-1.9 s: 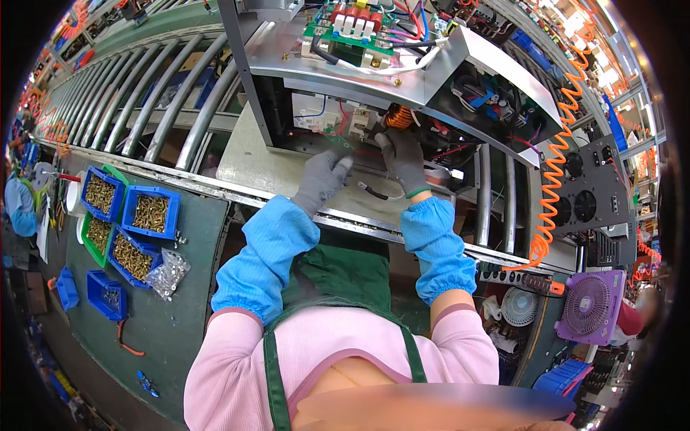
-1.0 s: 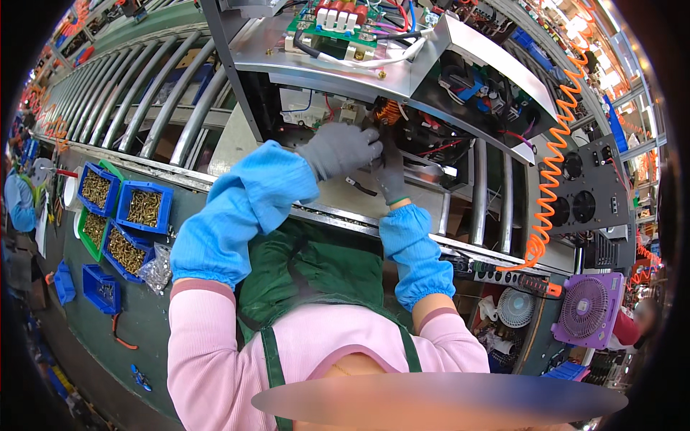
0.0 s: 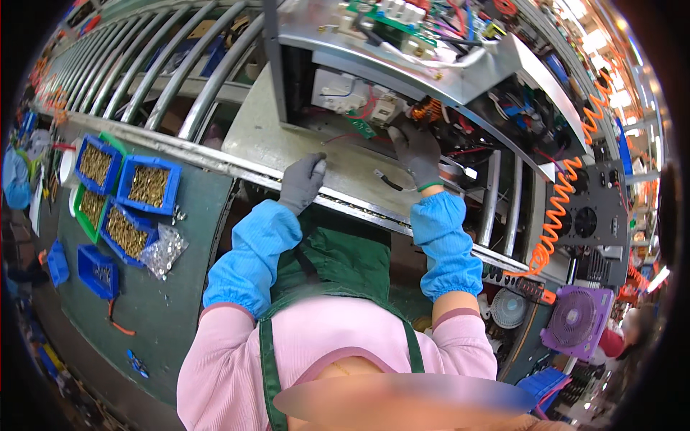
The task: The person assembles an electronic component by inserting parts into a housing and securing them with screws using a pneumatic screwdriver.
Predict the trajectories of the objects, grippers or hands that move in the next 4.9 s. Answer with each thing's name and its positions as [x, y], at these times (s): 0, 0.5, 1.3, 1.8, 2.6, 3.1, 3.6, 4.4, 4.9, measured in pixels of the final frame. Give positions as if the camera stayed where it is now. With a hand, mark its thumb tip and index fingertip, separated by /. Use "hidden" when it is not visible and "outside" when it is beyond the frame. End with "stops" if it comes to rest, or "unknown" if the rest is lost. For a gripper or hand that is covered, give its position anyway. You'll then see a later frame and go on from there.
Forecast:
small green circuit board: [363, 128] [363, 128] [363, 128] [363, 128] [363, 128] [363, 128] [347, 105] [377, 119] [382, 118]
left hand: [322, 165]/[322, 158] [268, 209]/[269, 198] [198, 208]/[193, 201] [343, 179]/[345, 173] [365, 147]/[367, 152] [357, 132]/[352, 113] [356, 115]/[343, 102] [380, 122]/[376, 121] [378, 116]/[378, 115]
right hand: [392, 133]/[398, 126] [410, 133]/[414, 126] [426, 179]/[429, 171] [389, 210]/[390, 205] [400, 205]/[403, 196] [401, 209]/[403, 202] [395, 204]/[397, 198] [393, 175]/[395, 168] [390, 130]/[398, 114]

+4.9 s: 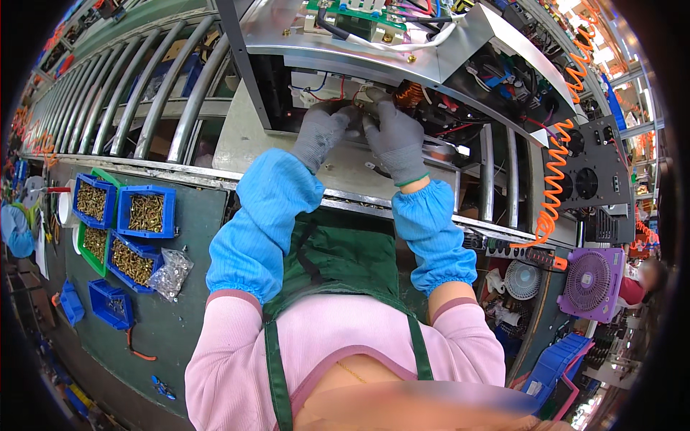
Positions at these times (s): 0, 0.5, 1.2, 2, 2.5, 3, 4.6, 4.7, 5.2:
left hand: [352, 108]/[353, 107] [355, 108]/[356, 111] [348, 112]/[351, 109] [353, 121]/[347, 100] [347, 112]/[335, 98] [349, 109]/[344, 95] [352, 110]/[350, 95] stops
right hand: [367, 119]/[372, 102] [412, 125]/[416, 113] [375, 118]/[377, 113] [377, 124]/[374, 118] [370, 116]/[372, 107] [374, 138]/[377, 124] [374, 124]/[378, 119] [374, 122]/[377, 120] [369, 121]/[372, 121]

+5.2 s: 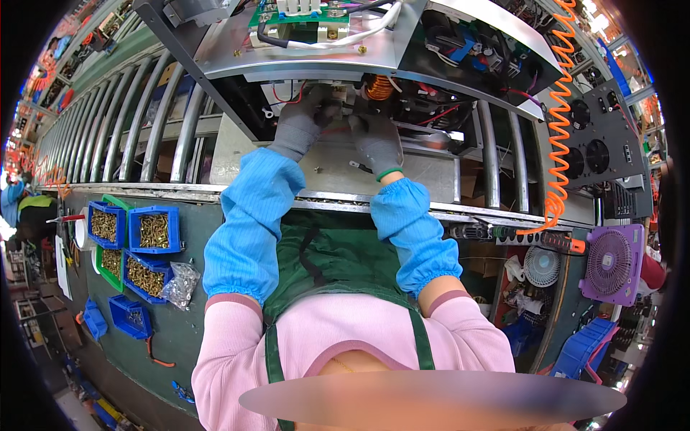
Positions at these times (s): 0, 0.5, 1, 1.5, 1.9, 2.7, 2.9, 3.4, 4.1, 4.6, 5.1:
pneumatic screwdriver with orange coiled hose: [470, 232] [470, 232] [470, 232] [470, 232] [474, 237] [416, 238] [395, 245] [353, 219] [345, 223] [297, 242] [294, 249]
left hand: [335, 109]/[331, 96] [336, 109]/[323, 92] [336, 106]/[326, 93] [335, 107]/[325, 93] [338, 106]/[329, 92] [342, 106]/[330, 90] [343, 105]/[333, 90] [342, 107]/[335, 91] [346, 112]/[332, 92] [345, 111]/[336, 82] [345, 111]/[334, 86]
right hand: [353, 119]/[358, 118] [353, 118]/[358, 118] [354, 117]/[359, 117] [449, 199]/[463, 185] [488, 251]/[490, 229] [427, 238]/[418, 232] [409, 256]/[414, 213] [381, 218]/[386, 169] [377, 219]/[378, 175] [334, 204]/[347, 172] [346, 207]/[359, 170]

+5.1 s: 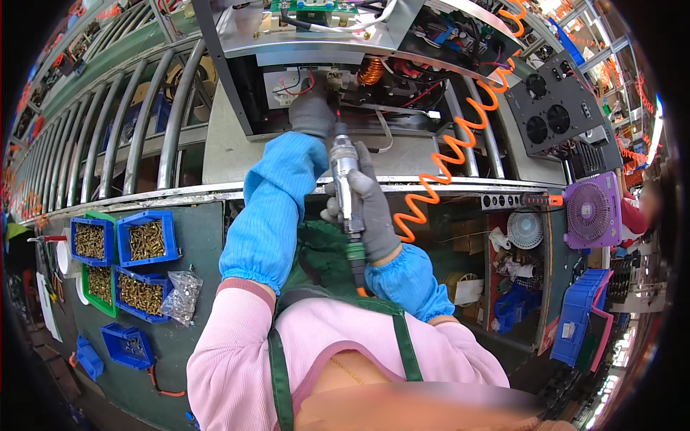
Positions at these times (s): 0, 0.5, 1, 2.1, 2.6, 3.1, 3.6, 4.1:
pneumatic screwdriver with orange coiled hose: [347, 187] [346, 187] [355, 185] [378, 220] [370, 221] [373, 219] [373, 222] [394, 202]
small screw: hidden hidden hidden [304, 143] [321, 138] [321, 137] [320, 139] hidden
left hand: [334, 102]/[323, 80] [333, 102]/[322, 82] [332, 103]/[321, 80] [318, 155]/[313, 152] [316, 130]/[322, 135] [316, 129]/[322, 128] [319, 132]/[323, 127] [341, 100]/[328, 99]
right hand: [360, 175]/[361, 146] [359, 169]/[358, 145] [363, 169]/[361, 144] [385, 225]/[378, 186] [371, 237]/[368, 191] [375, 235]/[369, 188] [377, 230]/[358, 209] [406, 210]/[379, 199]

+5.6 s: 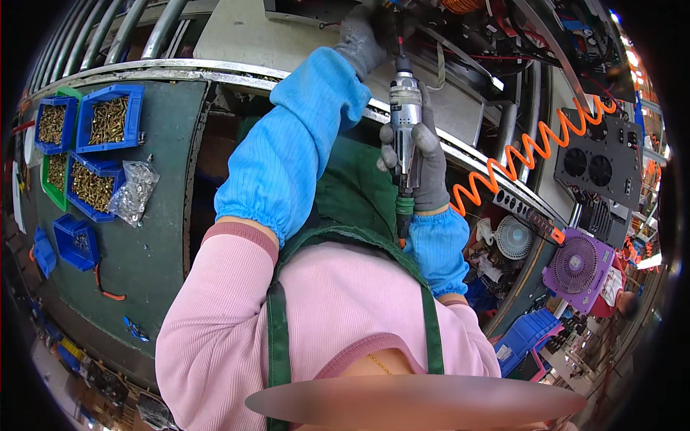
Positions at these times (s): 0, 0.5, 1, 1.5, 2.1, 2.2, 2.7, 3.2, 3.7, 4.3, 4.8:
pneumatic screwdriver with orange coiled hose: [404, 135] [372, 124] [369, 122] [371, 123] [370, 120] [370, 118] [371, 119] [373, 120] [381, 130] [384, 122] [381, 120]
left hand: [380, 1]/[393, 1] [372, 8]/[389, 12] [390, 35]/[382, 17] [349, 53]/[339, 46] [347, 78]/[340, 74] [347, 78]/[339, 74] [347, 81]/[342, 75] stops
right hand: [421, 129]/[418, 90] [379, 114]/[391, 80] [379, 108]/[387, 76] [372, 116]/[363, 97] [368, 110]/[365, 97] [367, 110]/[365, 97] [367, 112]/[366, 98] [368, 110]/[368, 94] [377, 128]/[380, 100] [408, 111]/[377, 101] [392, 102]/[374, 94]

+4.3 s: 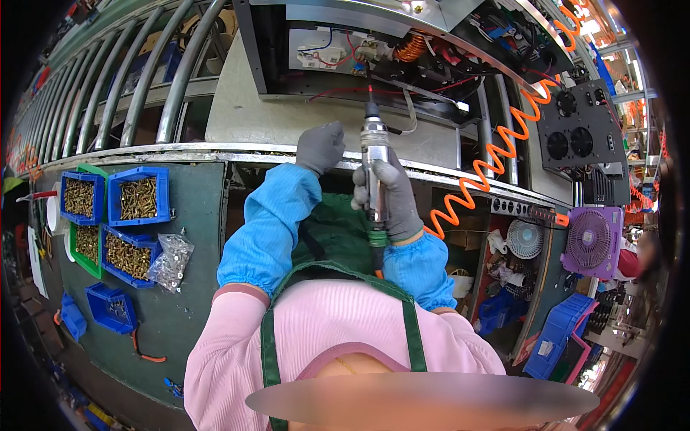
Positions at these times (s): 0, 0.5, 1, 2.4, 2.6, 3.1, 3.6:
pneumatic screwdriver with orange coiled hose: [375, 172] [372, 171] [373, 172] [373, 172] [368, 187] [353, 197] [394, 167]
left hand: [340, 142]/[338, 139] [341, 141]/[339, 137] [340, 141]/[339, 138] [342, 140]/[339, 136] [342, 119]/[351, 124] [342, 137]/[350, 147] [356, 165]/[362, 168]
right hand: [391, 159]/[367, 156] [377, 155]/[363, 152] [381, 154]/[364, 152] [385, 150]/[365, 150] [385, 163]/[357, 171] [354, 216]/[350, 212] [383, 182]/[389, 161]

